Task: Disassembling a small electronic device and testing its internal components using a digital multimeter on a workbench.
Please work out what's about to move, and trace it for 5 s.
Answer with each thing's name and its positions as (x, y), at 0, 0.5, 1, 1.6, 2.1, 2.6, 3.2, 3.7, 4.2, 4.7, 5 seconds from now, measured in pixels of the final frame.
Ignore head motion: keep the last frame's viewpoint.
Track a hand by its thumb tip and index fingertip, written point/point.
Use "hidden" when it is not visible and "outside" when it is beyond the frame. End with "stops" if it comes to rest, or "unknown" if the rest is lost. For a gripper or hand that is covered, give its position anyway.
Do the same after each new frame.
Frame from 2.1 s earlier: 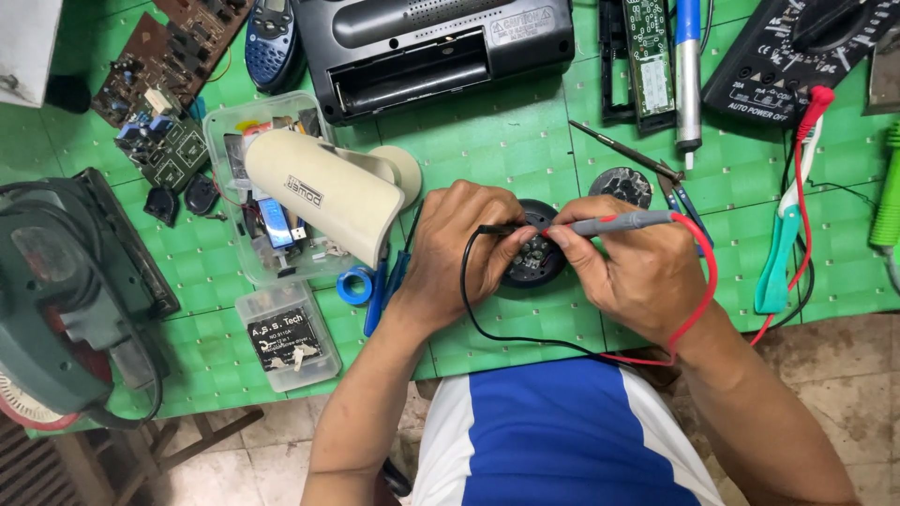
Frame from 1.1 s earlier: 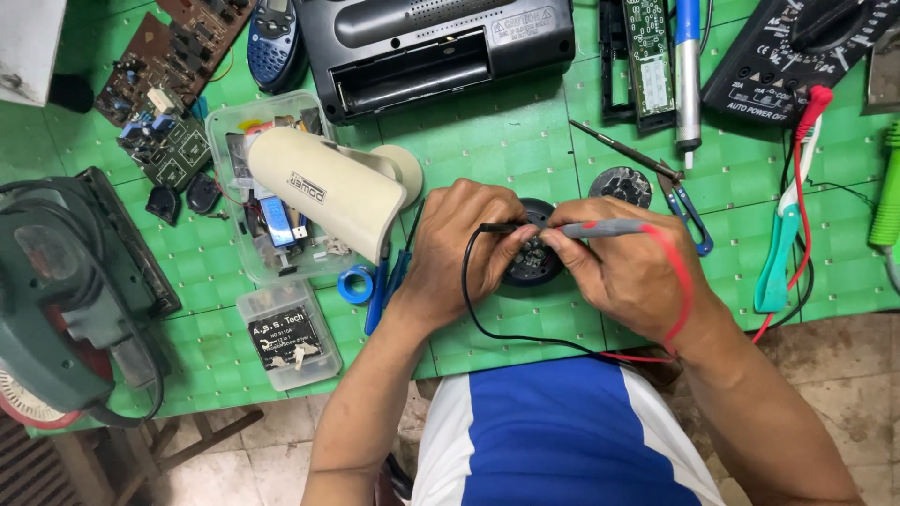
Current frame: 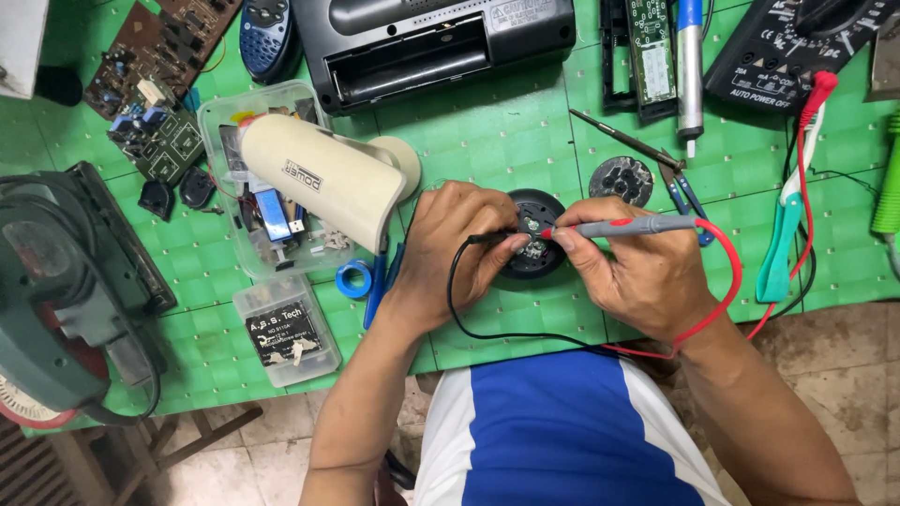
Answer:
grey and red multimeter probe: (619, 226) (617, 233) (605, 237) (586, 240) (581, 242) (583, 241) (650, 228) (646, 229) (642, 234) (632, 240) (622, 242)
black multimeter probe: (492, 236) (496, 239) (495, 238) (496, 239) (496, 238) (495, 238) (492, 243) (503, 245) (513, 251) stops
left hand: (528, 239)/(510, 229) (532, 241)/(513, 231) (531, 239)/(513, 228) (531, 238)/(513, 230) (531, 238)/(513, 230) (531, 238)/(513, 230) (533, 246)/(518, 236) (541, 246)/(523, 237) (548, 249)/(530, 239) stops
right hand: (563, 230)/(566, 227) (559, 235)/(565, 231) (551, 235)/(556, 234) (543, 237)/(544, 236) (541, 240)/(542, 239) (543, 240)/(543, 239) (586, 231)/(586, 231) (587, 232)/(587, 232) (583, 235)/(584, 235) (577, 240)/(581, 239) (567, 240)/(572, 240)

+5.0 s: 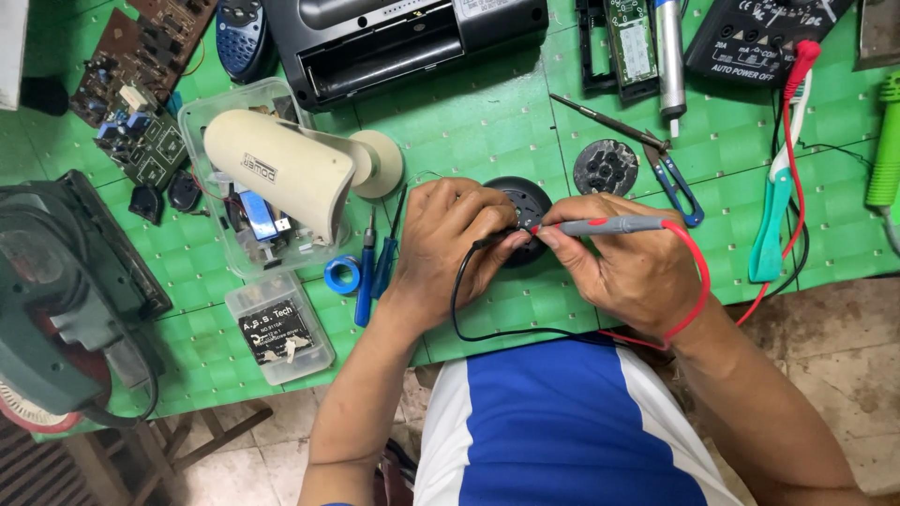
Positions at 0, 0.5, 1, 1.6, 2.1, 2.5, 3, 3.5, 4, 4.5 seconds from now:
grey and red multimeter probe: (602, 225) (583, 229) (584, 212) stops

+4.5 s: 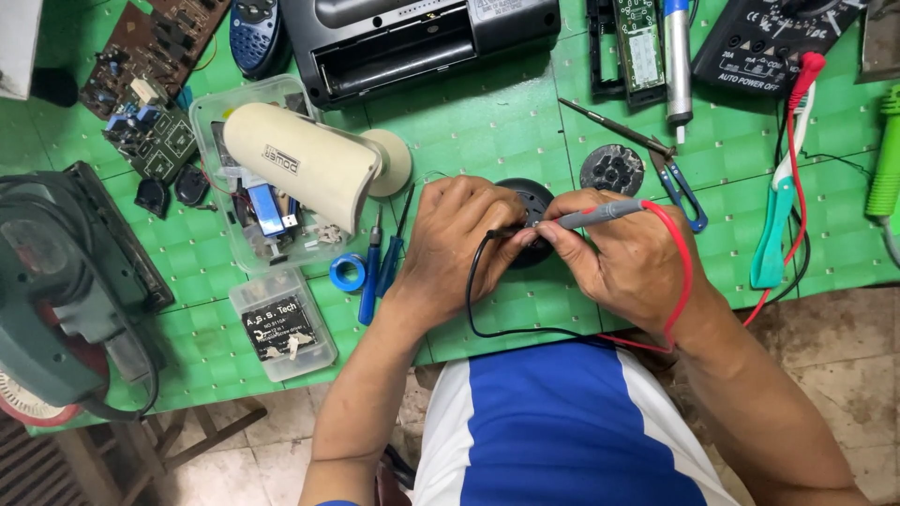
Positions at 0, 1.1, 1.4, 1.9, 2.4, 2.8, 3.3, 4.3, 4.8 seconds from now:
grey and red multimeter probe: (593, 215) (595, 219) (595, 220) (596, 217) (611, 213) (611, 212) (604, 216) (616, 220) (615, 220)
black multimeter probe: (502, 233) (507, 238) (507, 240) (505, 237) (492, 227) (501, 227) (520, 233) stops

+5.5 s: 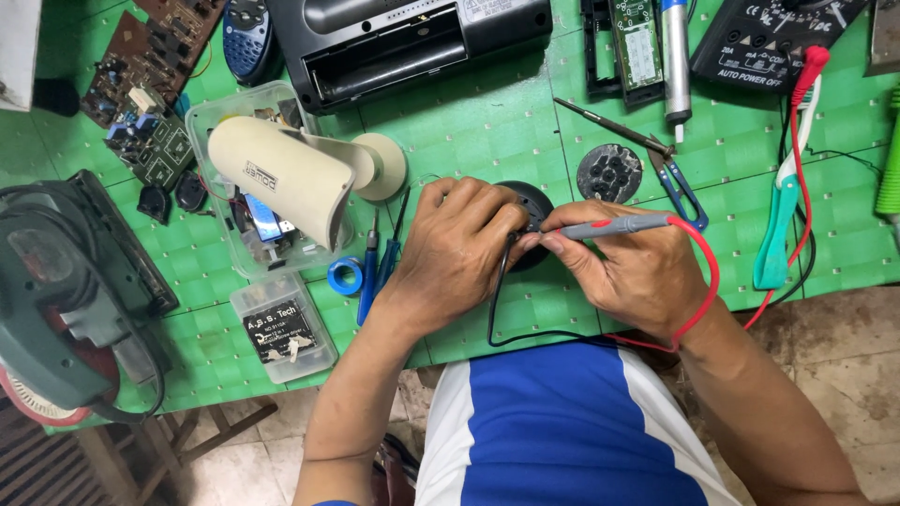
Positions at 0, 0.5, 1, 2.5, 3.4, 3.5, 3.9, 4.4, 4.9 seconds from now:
black multimeter probe: (515, 236) (513, 237) (510, 235) (509, 238) (509, 238) (507, 238) (507, 238) (436, 236) (446, 244)
left hand: (538, 234)/(516, 231) (538, 234)/(516, 231) (538, 235)/(516, 232) (539, 239)/(522, 233) (540, 238)/(521, 233) (538, 238)/(522, 233) (539, 240)/(517, 234) (476, 241)/(469, 235) (480, 243)/(476, 229)

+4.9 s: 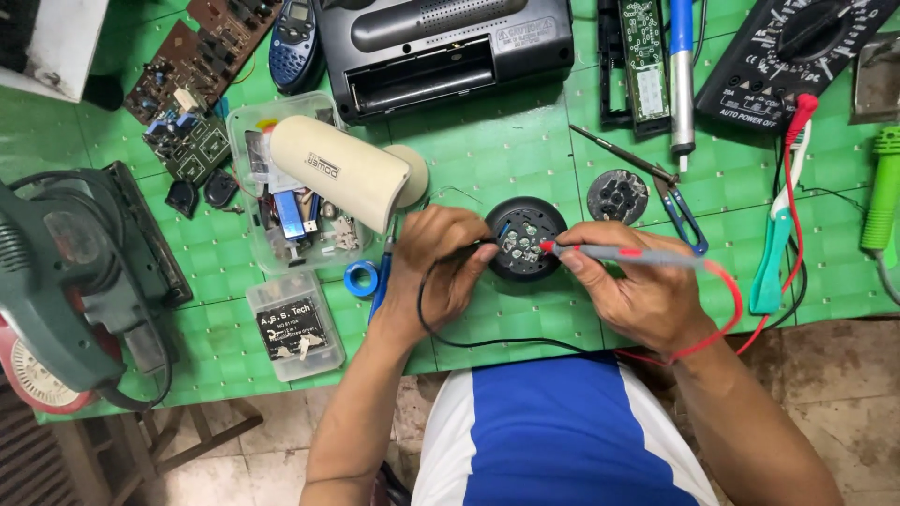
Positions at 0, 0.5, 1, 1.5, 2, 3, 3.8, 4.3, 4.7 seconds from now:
grey and red multimeter probe: (622, 254) (600, 258) (633, 259) (670, 261) (845, 205) (785, 210) (787, 209) (796, 194) (796, 194)
black multimeter probe: (461, 250) (541, 275) (616, 239) (678, 246) (863, 174) (796, 166) (800, 159) (798, 173) (798, 173)
left hand: (494, 251)/(490, 239) (524, 283)/(572, 235) (614, 273)/(661, 223) (517, 284)/(551, 251) (463, 289)/(455, 261) (467, 278)/(459, 248) (518, 297)/(461, 223) (544, 287)/(494, 201) (540, 276)/(495, 199)
right hand: (563, 246)/(559, 242) (611, 282)/(579, 237) (607, 298)/(623, 268) (666, 255)/(681, 233) (851, 187)/(874, 177) (782, 188)/(810, 167) (785, 202)/(796, 170) (675, 211)/(664, 197) (667, 206)/(653, 191)

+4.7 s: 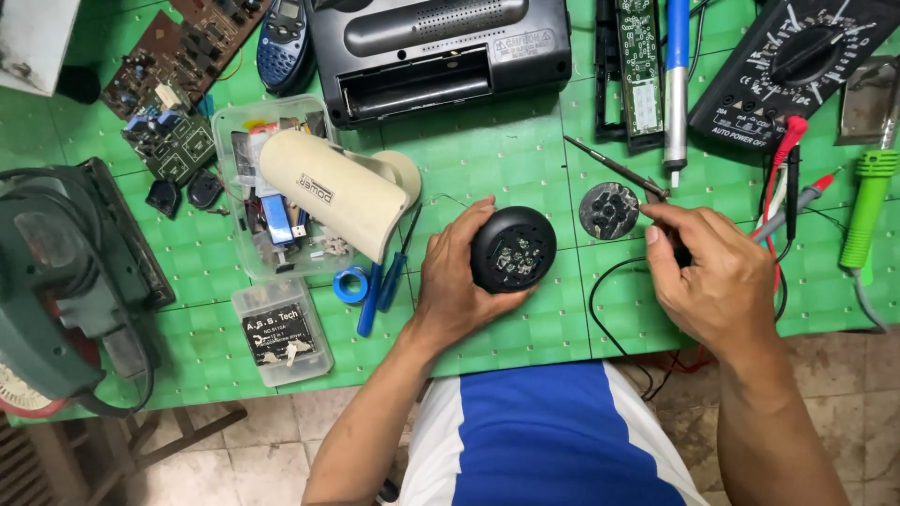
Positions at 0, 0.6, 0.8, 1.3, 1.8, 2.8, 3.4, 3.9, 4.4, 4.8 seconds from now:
worn black disc cover: (609, 211) (609, 211) (609, 211) (610, 211) (609, 212) (621, 239) (595, 252) (578, 218) (572, 189) (561, 179)
left hand: (533, 289)/(490, 212) (538, 298)/(489, 203) (537, 293)/(488, 199) (527, 290)/(476, 190) (529, 293)/(488, 192) (530, 302)/(503, 206) (583, 310)/(556, 259) (562, 211)/(557, 212) (544, 184)/(543, 190) (533, 175)/(534, 179)
right hand: (660, 226)/(648, 211) (657, 226)/(646, 214) (658, 228)/(649, 214) (624, 227)/(646, 199) (603, 238)/(645, 194) (634, 231)/(639, 208) (612, 244)/(611, 221) (599, 184)/(596, 190) (631, 187)/(604, 183) (564, 214)/(556, 216)

